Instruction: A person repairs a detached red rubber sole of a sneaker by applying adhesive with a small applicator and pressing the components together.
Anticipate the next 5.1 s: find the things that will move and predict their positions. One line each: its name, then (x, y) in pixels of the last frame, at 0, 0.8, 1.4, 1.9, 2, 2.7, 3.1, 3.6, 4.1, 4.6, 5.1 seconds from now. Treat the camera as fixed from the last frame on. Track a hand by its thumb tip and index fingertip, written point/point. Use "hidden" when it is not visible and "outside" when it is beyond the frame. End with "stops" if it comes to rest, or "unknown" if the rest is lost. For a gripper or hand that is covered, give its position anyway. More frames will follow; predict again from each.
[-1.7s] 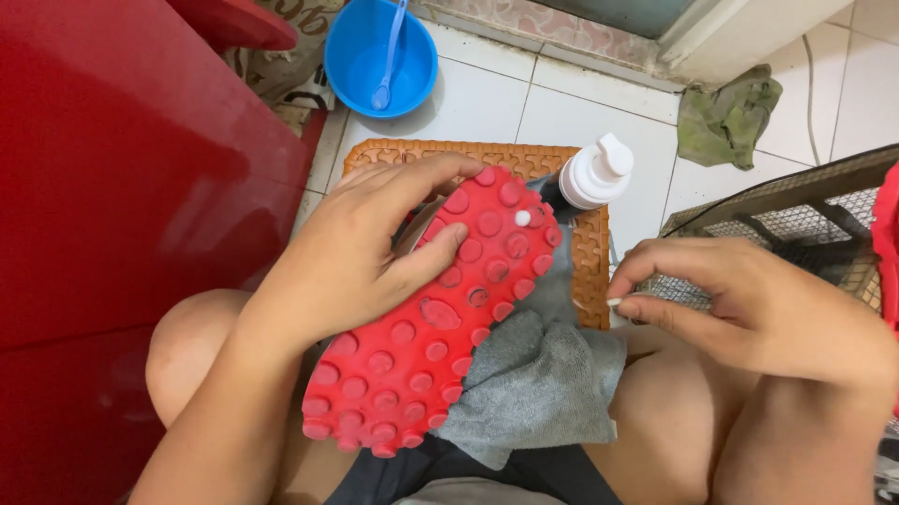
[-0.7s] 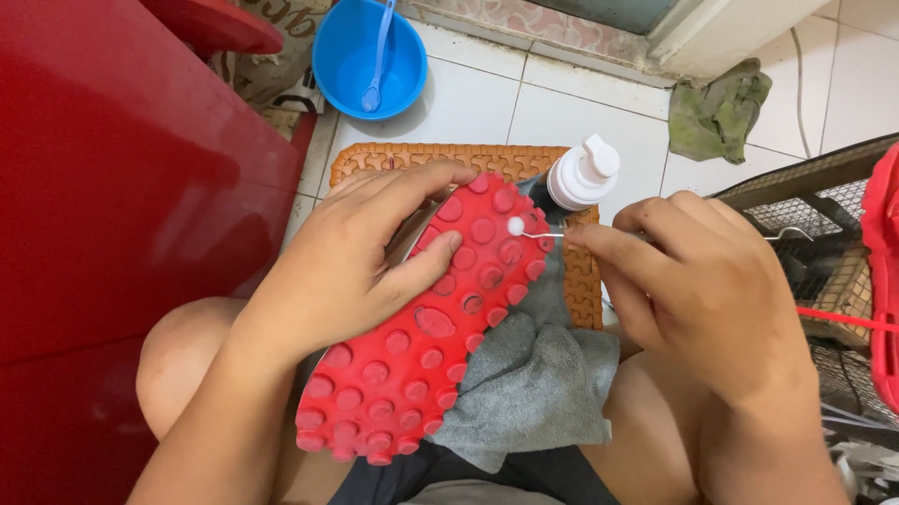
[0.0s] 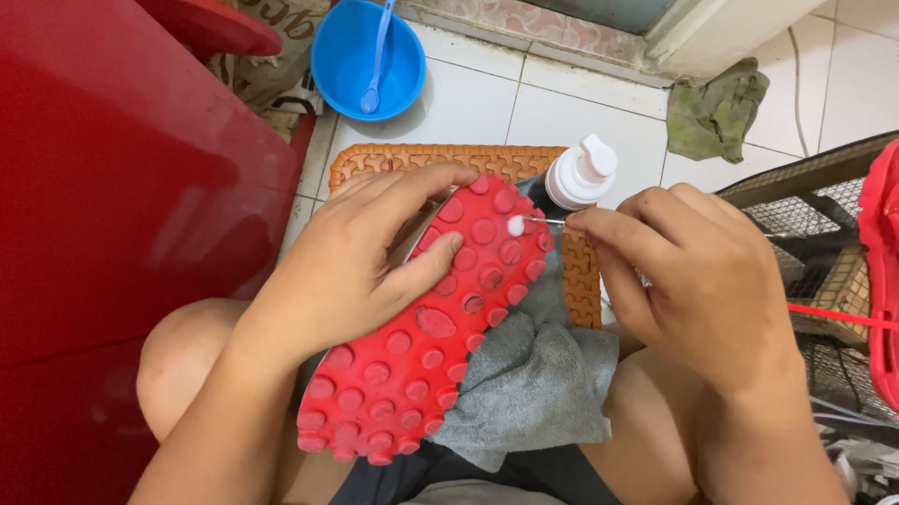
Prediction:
thin metal pick tool: (560, 222) (562, 225) (563, 237) (561, 237) (571, 237) (559, 225) (558, 224) (563, 215) stops
right hand: (601, 242)/(578, 221) (598, 245)/(579, 225) (595, 252)/(578, 230) (587, 250)/(579, 229) (601, 244)/(583, 229) (585, 234)/(581, 221) (587, 238)/(576, 222) (595, 231)/(583, 211) (604, 225)/(588, 214) (604, 224)/(595, 212) (601, 230)/(588, 221)

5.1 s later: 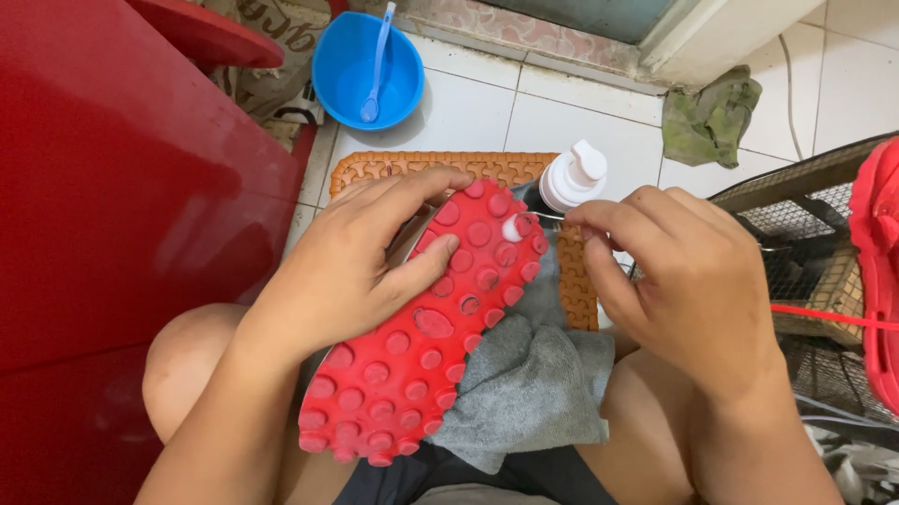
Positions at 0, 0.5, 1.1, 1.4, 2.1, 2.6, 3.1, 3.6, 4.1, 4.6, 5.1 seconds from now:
thin metal pick tool: (560, 217) (550, 233) (558, 240) (562, 240) (555, 239) (553, 235) (552, 230) (554, 239) (564, 237) (567, 235) (552, 227)
right hand: (592, 232)/(579, 223) (578, 242)/(568, 229) (586, 248)/(573, 230) (591, 250)/(578, 232) (584, 248)/(572, 229) (580, 245)/(571, 228) (580, 240)/(572, 226) (578, 250)/(570, 232) (597, 246)/(581, 228) (603, 243)/(585, 224) (585, 239)/(571, 224)

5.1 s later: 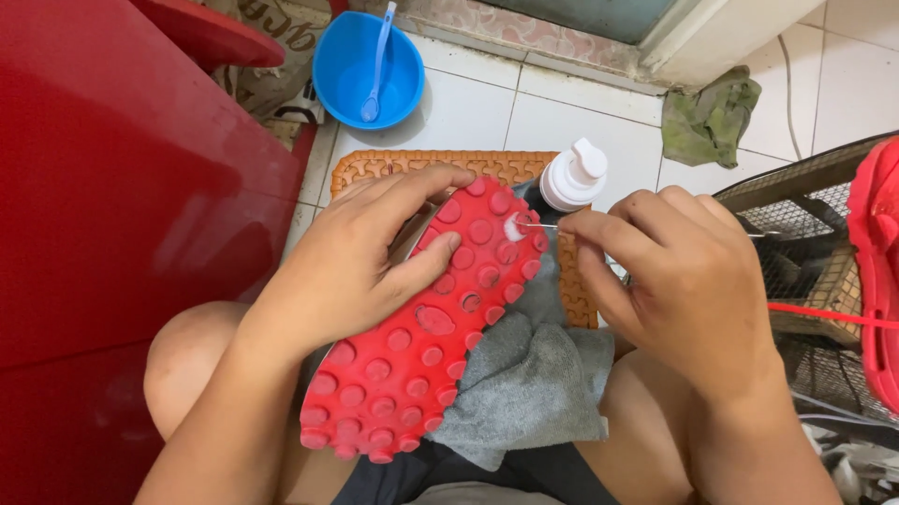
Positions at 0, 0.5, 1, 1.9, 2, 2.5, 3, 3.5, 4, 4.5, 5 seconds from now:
thin metal pick tool: (552, 226) (553, 232) (551, 237) (547, 233) (547, 232) (546, 233) (547, 233) (548, 233) (547, 233) (549, 238) (545, 246)
right hand: (585, 237)/(571, 223) (584, 240)/(572, 228) (583, 248)/(572, 232) (578, 243)/(566, 231) (577, 244)/(566, 232) (579, 244)/(563, 228) (579, 245)/(561, 233) (579, 245)/(564, 231) (581, 247)/(562, 232) (582, 251)/(566, 234) (574, 258)/(564, 242)

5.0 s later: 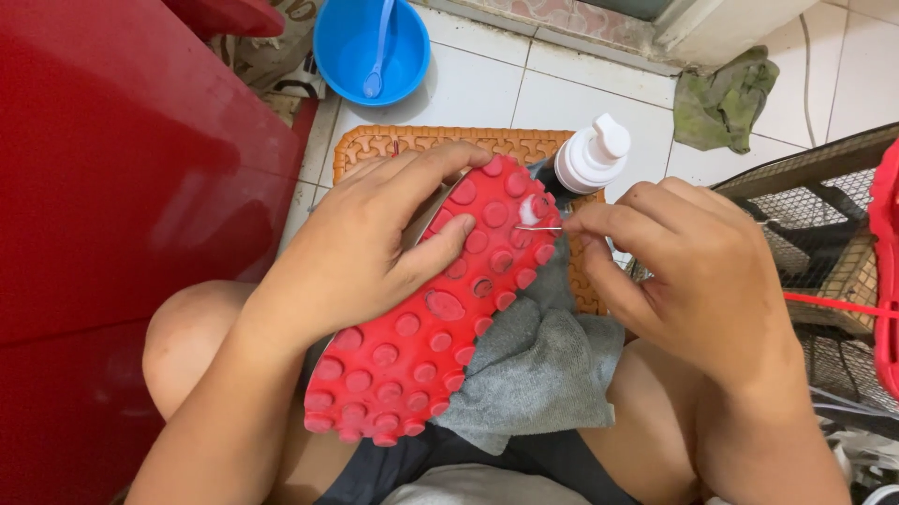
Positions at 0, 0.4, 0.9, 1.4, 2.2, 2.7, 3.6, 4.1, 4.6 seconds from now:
thin metal pick tool: (556, 227) (555, 230) (567, 216) (567, 216) (563, 225) (565, 223) (569, 227) (569, 230) (578, 224)
right hand: (586, 241)/(577, 223) (585, 243)/(576, 226) (605, 224)/(587, 209) (603, 222)/(588, 211) (598, 237)/(584, 217) (600, 232)/(589, 215) (606, 234)/(590, 214) (604, 242)/(586, 222) (614, 235)/(599, 218)

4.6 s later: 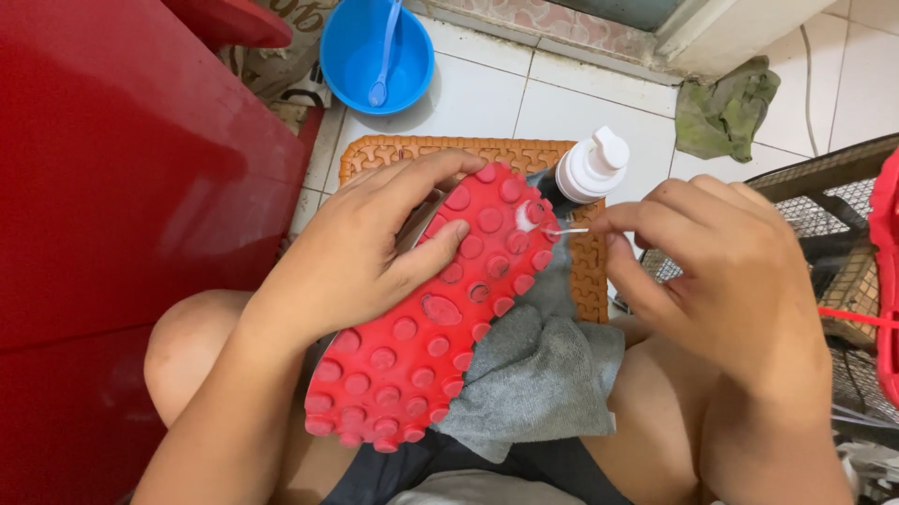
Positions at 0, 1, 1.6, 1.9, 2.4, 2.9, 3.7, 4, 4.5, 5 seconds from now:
thin metal pick tool: (579, 230) (572, 243) (575, 240) (574, 240) (573, 240) (573, 239) (578, 230) (591, 217) (701, 235) hidden
left hand: (451, 239)/(473, 165) (450, 240)/(472, 165) (451, 241)/(474, 165) (452, 242)/(472, 165) (451, 241)/(474, 166) (450, 240)/(473, 164) (451, 241)/(473, 166) (449, 242)/(473, 162) (455, 232)/(462, 170) (460, 230)/(461, 179)
right hand: (615, 241)/(599, 224) (605, 252)/(590, 234) (605, 248)/(594, 235) (605, 250)/(593, 234) (604, 250)/(592, 234) (605, 248)/(590, 232) (611, 241)/(594, 221) (628, 224)/(613, 213) (704, 255)/(673, 237) (631, 217)/(626, 180)

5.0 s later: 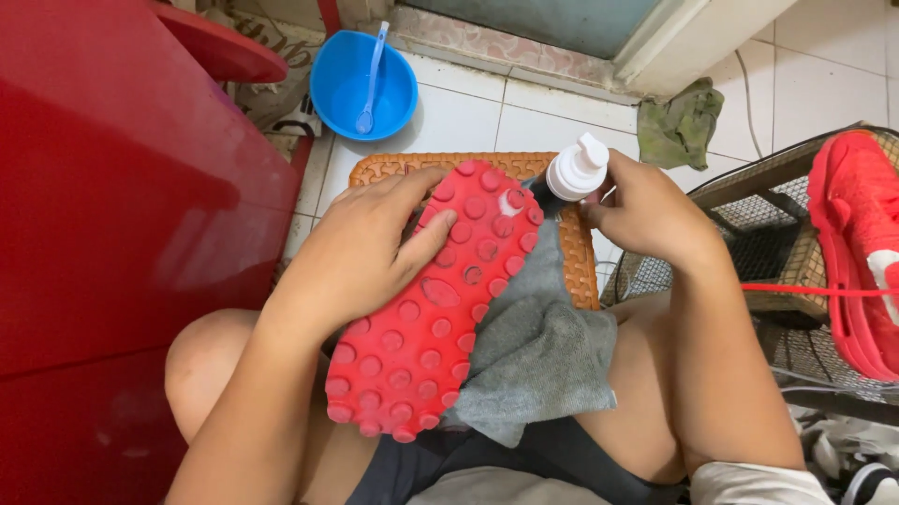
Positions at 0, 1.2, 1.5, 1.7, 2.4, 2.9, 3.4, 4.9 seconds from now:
sneaker with red studded sole: (433, 299) (424, 293) (420, 298) (419, 299) (426, 300) (433, 295) (440, 304) (442, 314)
gray towel: (534, 353) (534, 353) (517, 364) (550, 376) (558, 322) (550, 314) (548, 305) (561, 323)
left hand: (447, 222)/(444, 179) (429, 208)/(417, 179) (425, 217)/(422, 160) (426, 220)/(422, 151) (439, 242)/(462, 179) (460, 249)/(476, 179) stops
right hand: (596, 210)/(589, 179) (566, 409)/(531, 326) (583, 437)/(576, 424) (681, 417)/(680, 382) (561, 284)/(539, 256) (540, 268)/(529, 246) (533, 250)/(526, 223) (551, 258)/(546, 239)

